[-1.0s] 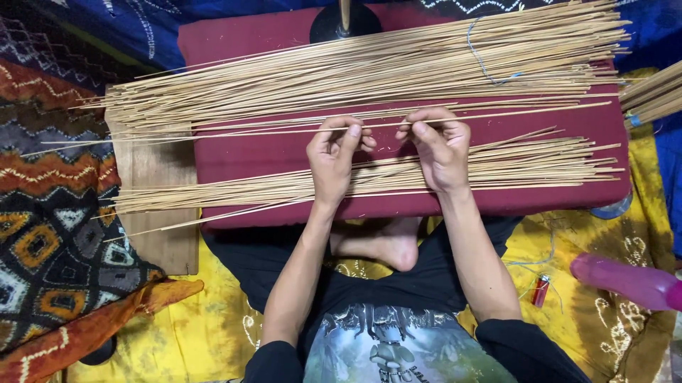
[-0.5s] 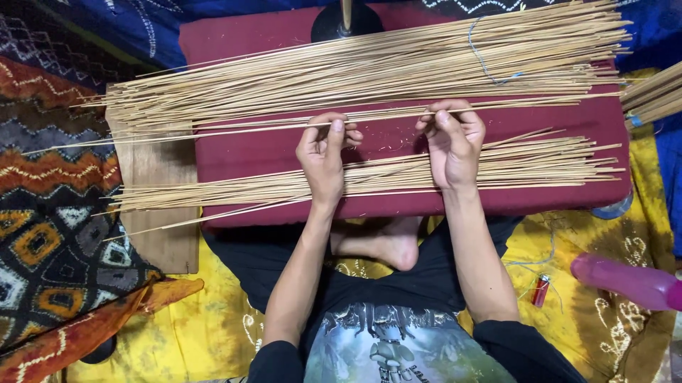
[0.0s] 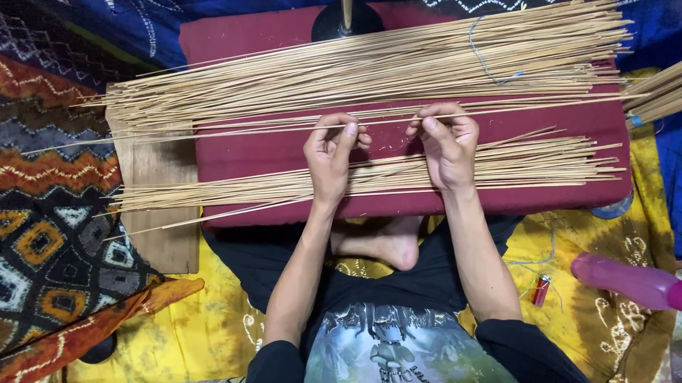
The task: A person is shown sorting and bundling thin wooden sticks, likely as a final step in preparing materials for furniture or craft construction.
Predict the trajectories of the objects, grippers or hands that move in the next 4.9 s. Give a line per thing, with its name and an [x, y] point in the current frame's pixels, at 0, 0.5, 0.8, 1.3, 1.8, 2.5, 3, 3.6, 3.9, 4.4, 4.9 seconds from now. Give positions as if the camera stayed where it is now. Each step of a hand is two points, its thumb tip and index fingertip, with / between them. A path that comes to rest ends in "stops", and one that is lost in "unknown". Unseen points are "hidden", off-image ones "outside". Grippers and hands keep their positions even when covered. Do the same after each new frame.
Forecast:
thin wooden stick: [364, 124] [376, 117] [398, 125] [407, 123] [406, 113] [454, 107] [479, 104] [491, 103] [506, 101] [477, 112] [558, 107]
left hand: [354, 125]/[356, 120] [340, 121]/[343, 118] [366, 128]/[367, 124] [365, 128]/[365, 126] [321, 120]/[327, 118] [325, 121]/[331, 118] [333, 121]/[339, 118] [306, 122]/[319, 118] [283, 124]/[295, 123] [334, 119]/[339, 121] [349, 120]/[350, 122]
right hand: [427, 118]/[424, 113] [450, 107]/[446, 101] [419, 121]/[417, 117] [432, 116]/[430, 113] [455, 103]/[450, 102] [454, 102]/[446, 100] [450, 104]/[441, 102] [461, 101]/[450, 102] [471, 98]/[457, 100] [438, 109]/[427, 112] [427, 114]/[416, 116]

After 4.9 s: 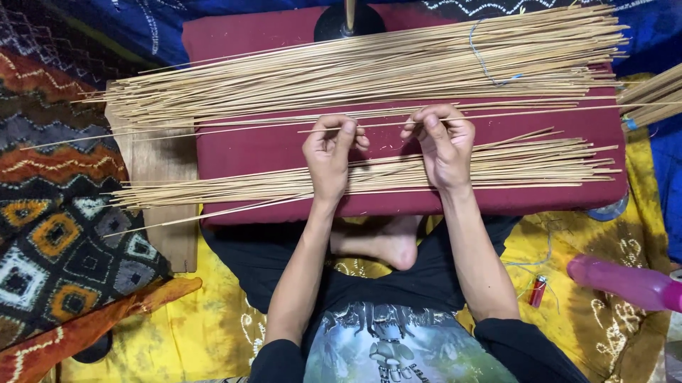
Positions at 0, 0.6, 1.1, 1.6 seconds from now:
thin wooden stick: [559, 110] [500, 109] [419, 110] [375, 114]
left hand: [353, 120]/[354, 122] [344, 116]/[345, 116] [291, 122]/[293, 119] [315, 118]/[317, 114]
right hand: [430, 115]/[419, 117] [435, 110]/[425, 110] [461, 102]/[449, 100] [460, 103]/[448, 98]

